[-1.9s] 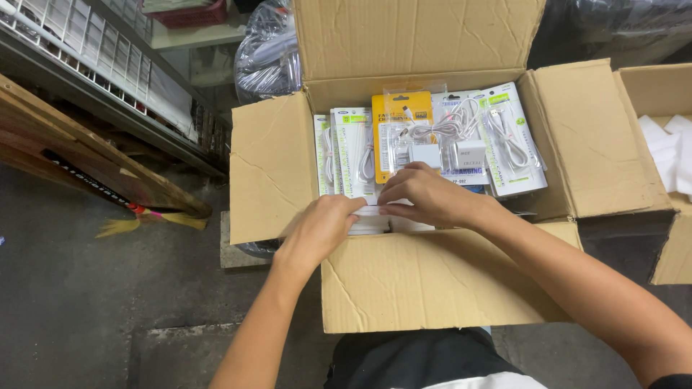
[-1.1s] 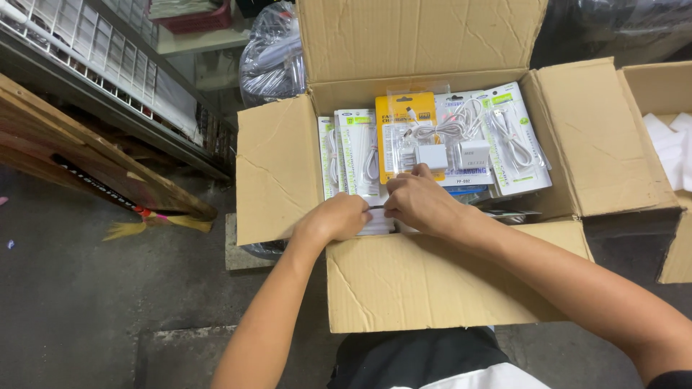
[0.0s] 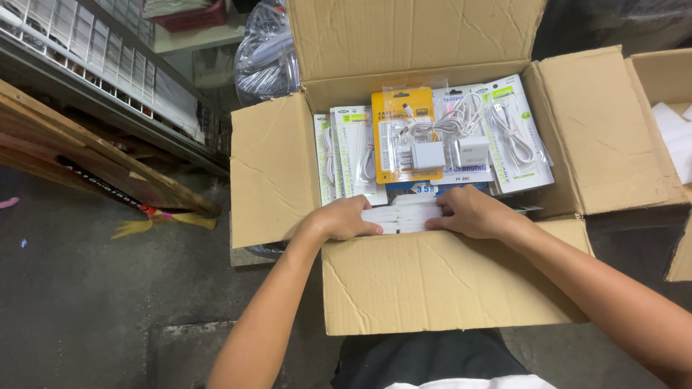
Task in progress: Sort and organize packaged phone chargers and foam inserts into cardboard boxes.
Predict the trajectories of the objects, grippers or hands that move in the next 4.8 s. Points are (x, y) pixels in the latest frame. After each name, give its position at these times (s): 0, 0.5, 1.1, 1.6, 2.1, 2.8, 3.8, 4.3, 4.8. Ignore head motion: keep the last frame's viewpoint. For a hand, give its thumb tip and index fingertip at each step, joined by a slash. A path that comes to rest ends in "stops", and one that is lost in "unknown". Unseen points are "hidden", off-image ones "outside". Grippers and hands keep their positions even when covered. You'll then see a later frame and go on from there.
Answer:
rounded white foam sheet: hidden hidden hidden (687, 125) (687, 125) (684, 159) outside outside outside
rounded white foam sheet: hidden hidden hidden hidden hidden hidden (680, 170) (657, 195) outside
left hand: (379, 232)/(366, 209) (378, 220)/(374, 210) (458, 188)/(457, 170) (620, 146)/(625, 124) outside outside outside outside/(678, 135) outside
right hand: (428, 225)/(447, 220) (427, 217)/(417, 191) (475, 190)/(470, 172) (645, 139)/(639, 128) (663, 176)/(641, 165) (657, 167)/(665, 156) (684, 175)/(664, 149) (671, 194)/(634, 174) outside

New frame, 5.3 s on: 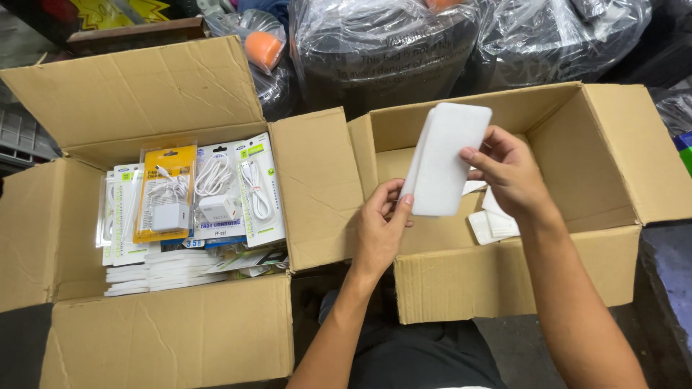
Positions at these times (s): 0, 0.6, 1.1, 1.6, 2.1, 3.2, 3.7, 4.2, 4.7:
rounded white foam sheet: (425, 160) (377, 156) (277, 164) (156, 191) (53, 237) (100, 261) (74, 272) (86, 266) (92, 264)
rounded white foam sheet: (451, 158) (389, 155) (296, 163) (181, 188) (83, 232) (128, 259) (108, 269) (119, 264) (123, 263)
left hand: (409, 196)/(407, 182) (375, 208)/(352, 168) (268, 212)/(260, 176) (174, 228)/(169, 195) (126, 276)/(134, 265) (112, 255)/(117, 248) (89, 267)/(96, 262) (108, 266)/(119, 261) (122, 264)/(129, 254)
right hand: (469, 151)/(468, 144) (400, 141)/(410, 138) (308, 149)/(305, 133) (171, 178)/(181, 151) (98, 226)/(92, 201) (128, 265)/(117, 249) (128, 275)/(129, 253) (132, 269)/(141, 266) (140, 269)/(135, 263)

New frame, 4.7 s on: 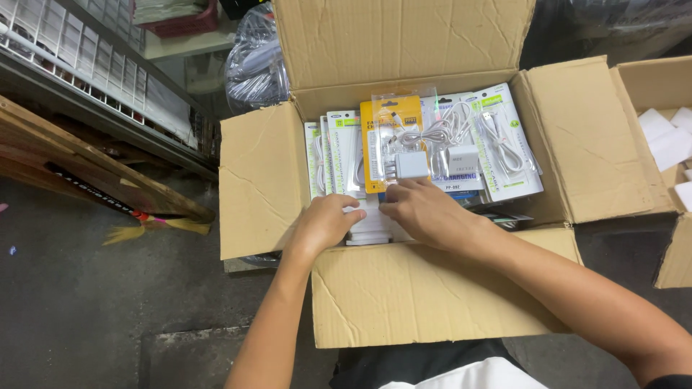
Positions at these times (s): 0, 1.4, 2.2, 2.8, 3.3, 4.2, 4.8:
rectangular white foam sheet: (670, 147) (670, 147) (670, 147) (687, 119) (649, 146) outside outside
left hand: (362, 213)/(355, 205) (417, 190)/(407, 190) (670, 134)/(670, 118) outside outside outside outside
right hand: (399, 218)/(388, 212) (476, 186)/(470, 170) (664, 133)/(658, 123) outside/(676, 134) (691, 143)/(661, 134) outside (682, 169)/(680, 163)

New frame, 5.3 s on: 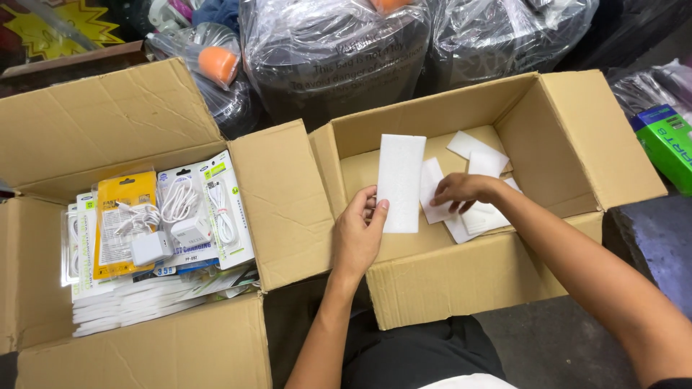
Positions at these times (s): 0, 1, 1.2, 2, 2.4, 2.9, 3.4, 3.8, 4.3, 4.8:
rectangular white foam sheet: (400, 184) (384, 170) (385, 174) (386, 172) (326, 188) (180, 231) (34, 292) (24, 310) outside (71, 306)
white foam sheet with dark mark: (435, 190) (407, 191) (385, 199) (290, 203) (34, 288) outside outside outside outside outside
left hand: (386, 202)/(378, 189) (382, 202)/(379, 183) (394, 207)/(384, 188) (360, 207)/(365, 190) (300, 224)/(284, 201) (152, 265)/(139, 237) outside outside outside (30, 308)/(39, 305)
right hand: (430, 204)/(435, 202) (414, 195)/(408, 168) (405, 197)/(399, 170) (396, 198)/(381, 182) (332, 216)/(328, 201) (174, 252)/(177, 233) (46, 306)/(59, 291) (35, 314)/(41, 298) (69, 331)/(69, 308) (87, 322)/(94, 301)

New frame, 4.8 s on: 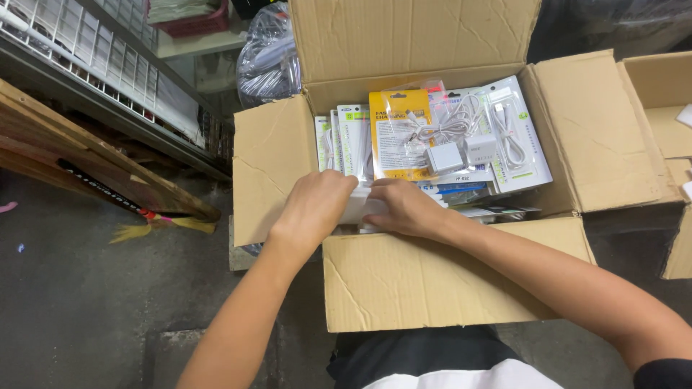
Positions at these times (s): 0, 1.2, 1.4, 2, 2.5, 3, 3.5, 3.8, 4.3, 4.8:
yellow charger blister pack: (402, 135) (402, 135) (402, 135) (402, 135) (409, 132) (410, 129) (408, 130) (405, 130) (419, 130) (421, 130)
left hand: (341, 192)/(346, 192) (346, 204)/(352, 197) (339, 197)/(343, 200) (359, 197)/(353, 190) (375, 153)/(365, 153) (383, 153)/(377, 155) (383, 155)/(375, 158) (382, 154)/(377, 158) (389, 148)/(384, 154) (354, 172)/(342, 173)
right hand: (367, 221)/(369, 203) (371, 222)/(372, 202) (372, 221)/(376, 202) (377, 210)/(378, 194) (469, 132)/(471, 107) (456, 169)/(454, 138) (446, 185)/(439, 173) (441, 180)/(443, 175) (431, 180)/(430, 170) (378, 196)/(393, 193)

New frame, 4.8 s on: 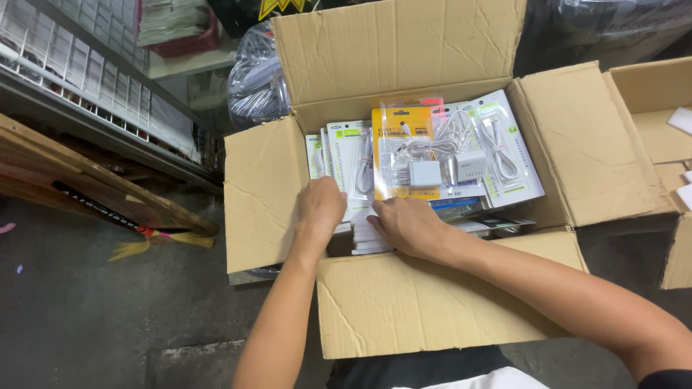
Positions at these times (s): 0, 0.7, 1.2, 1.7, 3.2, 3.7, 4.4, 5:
bunch of white foam sheets: outside outside outside outside outside (691, 194) (674, 194) (638, 158)
white and green cable pack: (350, 165) (353, 167) (349, 171) (354, 166) (378, 162) stops
left hand: (344, 195)/(332, 196) (338, 193)/(338, 194) (352, 183)/(338, 185) (354, 188)/(340, 190) outside outside stops
right hand: (368, 220)/(383, 216) (356, 227)/(381, 215) (379, 232)/(395, 223) (387, 230)/(401, 223) outside/(688, 155) (688, 175)/outside (679, 191)/(668, 161) (650, 163)/(652, 158)

